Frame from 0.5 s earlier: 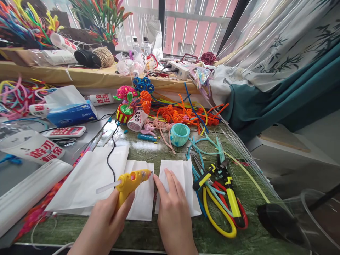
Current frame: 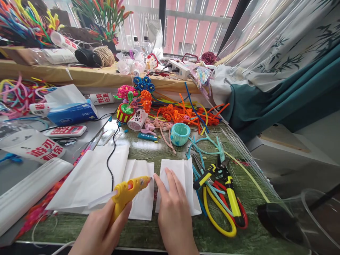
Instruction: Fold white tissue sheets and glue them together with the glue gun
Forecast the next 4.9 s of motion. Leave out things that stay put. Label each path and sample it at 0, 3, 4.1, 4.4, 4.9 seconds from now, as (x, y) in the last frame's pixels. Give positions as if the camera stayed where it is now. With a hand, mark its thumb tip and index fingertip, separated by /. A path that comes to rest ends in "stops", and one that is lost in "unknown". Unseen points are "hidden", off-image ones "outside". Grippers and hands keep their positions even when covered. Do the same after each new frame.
yellow hot glue gun: (126, 191) (119, 175) (122, 165) stops
left hand: (131, 207)/(126, 220) (98, 189)/(110, 172) (115, 178)/(112, 166) stops
right hand: (171, 195)/(155, 175) (168, 197)/(160, 178) (166, 204)/(157, 195) (168, 204)/(162, 193) (162, 206)/(155, 196)

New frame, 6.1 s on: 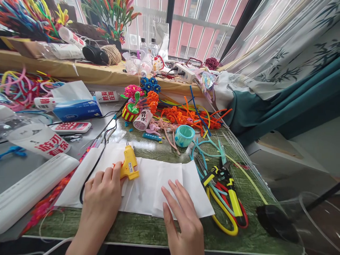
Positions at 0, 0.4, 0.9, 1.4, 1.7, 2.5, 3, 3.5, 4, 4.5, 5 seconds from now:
yellow hot glue gun: (130, 163) (129, 164) (129, 164) (129, 165) (129, 164) (129, 164) (127, 164) (125, 164) (120, 166) (97, 120) (105, 119)
folded white tissue sheet: (183, 188) (182, 188) (183, 187) (183, 184) (182, 183) (181, 183) (180, 184) (178, 183) (176, 184) (175, 184) (176, 186)
left hand: (121, 176)/(119, 164) (122, 175)/(120, 163) (121, 176)/(119, 164) (121, 176)/(120, 164) (121, 177)/(120, 164) (121, 175)/(120, 163) (122, 176)/(119, 164) (118, 177)/(118, 164) (104, 177)/(110, 165) (99, 132)/(89, 125) (107, 131)/(98, 125)
right hand: (166, 203)/(160, 188) (159, 180)/(160, 163) (160, 178)/(161, 161) (161, 175)/(162, 159) (162, 175)/(161, 159) (159, 181)/(159, 161) (157, 178)/(161, 159) (154, 178)/(158, 158) (152, 177)/(158, 158) (148, 178)/(155, 160) (149, 179)/(156, 161)

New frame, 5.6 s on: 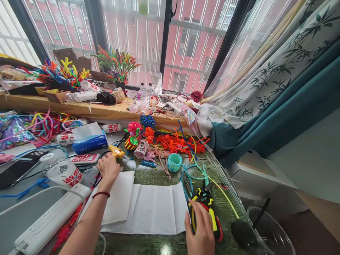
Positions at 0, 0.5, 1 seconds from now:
folded white tissue sheet: (169, 209) (169, 209) (177, 206)
left hand: (118, 161)/(111, 157) (121, 161)/(115, 157) (126, 168)/(122, 159)
right hand: (189, 214)/(189, 202) (185, 215)/(187, 205) (200, 212)/(198, 205)

